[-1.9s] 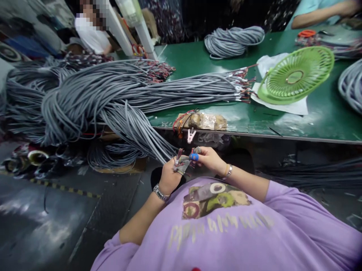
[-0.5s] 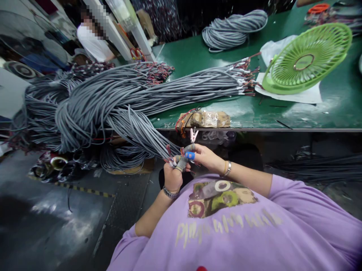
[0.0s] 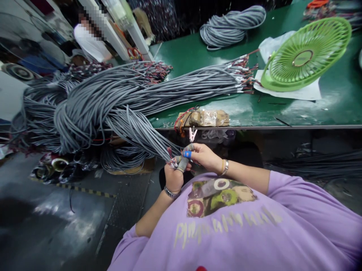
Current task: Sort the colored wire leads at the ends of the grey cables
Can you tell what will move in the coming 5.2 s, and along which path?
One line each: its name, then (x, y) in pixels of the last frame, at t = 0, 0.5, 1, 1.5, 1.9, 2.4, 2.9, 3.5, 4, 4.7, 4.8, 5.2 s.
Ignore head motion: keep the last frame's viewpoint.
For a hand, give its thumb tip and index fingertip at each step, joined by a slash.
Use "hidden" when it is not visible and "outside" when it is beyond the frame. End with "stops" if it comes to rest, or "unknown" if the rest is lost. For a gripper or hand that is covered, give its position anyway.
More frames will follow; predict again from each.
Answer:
bundle of grey cables with colored leads: (141, 132) (141, 132) (141, 130) (142, 130) (142, 127) stops
left hand: (186, 159)/(188, 164) (184, 157)/(185, 162) (185, 155)/(185, 159) (187, 155)/(187, 159) (186, 153)/(186, 158) (193, 150)/(192, 154) (193, 148)/(192, 152) (192, 148)/(192, 152) (193, 148)/(192, 153) (193, 150)/(192, 155) (193, 149)/(192, 153) (193, 148)/(192, 152)
right hand: (183, 154)/(186, 154) (184, 154)/(189, 155) (187, 155)/(191, 154) (188, 152)/(192, 153) (200, 141)/(199, 148) (198, 126)/(193, 139) (197, 121)/(189, 132) (196, 124)/(189, 136) (195, 121)/(189, 135) (193, 131)/(189, 137) (192, 133)/(190, 137) (195, 129)/(193, 140)

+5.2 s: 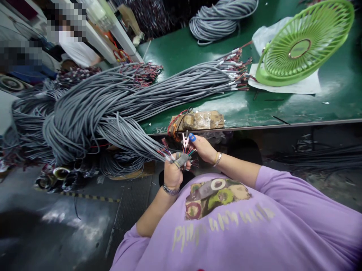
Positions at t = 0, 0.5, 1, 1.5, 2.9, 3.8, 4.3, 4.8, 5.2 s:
right hand: (188, 134)/(187, 145) (187, 130)/(184, 140) (188, 131)/(182, 140) (187, 133)/(185, 139) (187, 128)/(183, 139) (187, 133)/(184, 141) (187, 127)/(183, 138) (190, 128)/(181, 139) (187, 136)/(183, 141)

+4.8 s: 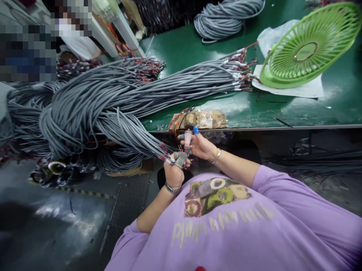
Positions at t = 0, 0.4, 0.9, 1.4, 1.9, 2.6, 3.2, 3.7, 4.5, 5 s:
left hand: (184, 154)/(185, 158) (183, 155)/(184, 156) (184, 152)/(185, 155) (185, 152)/(185, 155) (184, 155)/(184, 158) (185, 152)/(185, 155) (185, 154)/(185, 158) (188, 160)/(188, 161) (191, 161)/(190, 166) (182, 159)/(183, 161)
right hand: (192, 126)/(182, 137) (188, 135)/(184, 139) (187, 134)/(189, 140) (189, 126)/(183, 137) (194, 126)/(184, 139) (191, 132)/(191, 140) (190, 126)/(184, 137) (188, 154)/(191, 153) (186, 157)/(190, 156) (183, 156)/(187, 156)

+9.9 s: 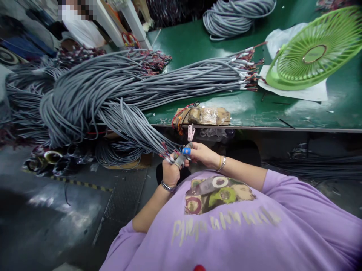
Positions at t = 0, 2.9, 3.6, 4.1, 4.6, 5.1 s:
left hand: (184, 155)/(184, 159) (187, 152)/(185, 157) (191, 148)/(189, 152) (191, 148)/(189, 152) (188, 151)/(186, 157) (190, 149)/(188, 154)
right hand: (182, 152)/(187, 152) (219, 131)/(214, 140) (194, 123)/(188, 135) (196, 121)/(186, 133) (192, 128)/(189, 134) (193, 128)/(189, 135)

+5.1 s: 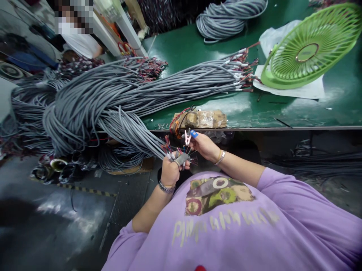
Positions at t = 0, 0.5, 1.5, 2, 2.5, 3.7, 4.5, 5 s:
left hand: (188, 154)/(186, 158) (190, 154)/(187, 158) (190, 153)/(187, 158) (183, 157)/(183, 160) (187, 150)/(186, 154) (186, 156)/(185, 161) (189, 162)/(189, 164) (187, 160)/(187, 162)
right hand: (190, 132)/(187, 139) (189, 127)/(183, 136) (190, 126)/(184, 137) (188, 133)/(185, 139) (189, 131)/(186, 138) (191, 138)/(187, 148) (185, 157)/(189, 156) (193, 143)/(194, 144)

